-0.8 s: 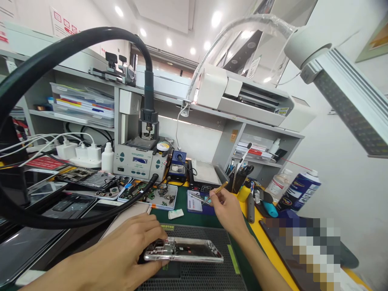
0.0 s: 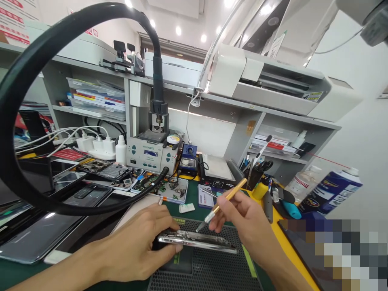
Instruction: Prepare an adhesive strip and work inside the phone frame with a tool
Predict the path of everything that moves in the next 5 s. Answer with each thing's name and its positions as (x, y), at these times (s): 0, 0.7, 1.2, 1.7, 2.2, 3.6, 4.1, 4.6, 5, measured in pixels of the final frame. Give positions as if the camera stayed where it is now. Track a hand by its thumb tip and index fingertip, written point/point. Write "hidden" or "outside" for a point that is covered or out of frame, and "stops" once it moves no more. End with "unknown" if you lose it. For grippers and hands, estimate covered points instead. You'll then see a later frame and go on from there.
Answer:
gold-handled precision knife: (223, 202) (219, 214) (218, 216) (218, 215) (216, 217) (213, 210) (213, 214) stops
right hand: (216, 196)/(215, 208) (204, 216)/(203, 225) (203, 216)/(202, 225) (203, 215)/(204, 223) (200, 219)/(200, 228) (200, 206)/(203, 217) (200, 210)/(198, 226) (200, 211)/(197, 226) (198, 213)/(197, 227)

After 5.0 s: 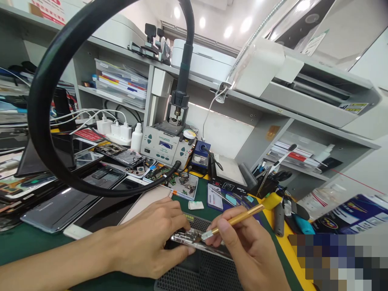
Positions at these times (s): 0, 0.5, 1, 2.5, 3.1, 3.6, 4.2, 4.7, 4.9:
opened silver phone frame: (201, 243) (200, 245) (199, 242) (184, 255) stops
gold-handled precision knife: (233, 221) (230, 222) (228, 225) (217, 229) stops
left hand: (184, 248)/(188, 240) (187, 250)/(187, 243) (185, 249)/(186, 242) (181, 265)/(179, 252) (180, 265)/(180, 254) (181, 265)/(179, 253) (179, 267)/(182, 254) stops
right hand: (220, 217)/(214, 229) (214, 219)/(210, 231) (206, 223)/(205, 232) (189, 243)/(190, 251) (188, 245)/(187, 252) (188, 246)/(187, 254) (190, 248)/(190, 254) (191, 249)/(190, 255) (192, 248)/(192, 256)

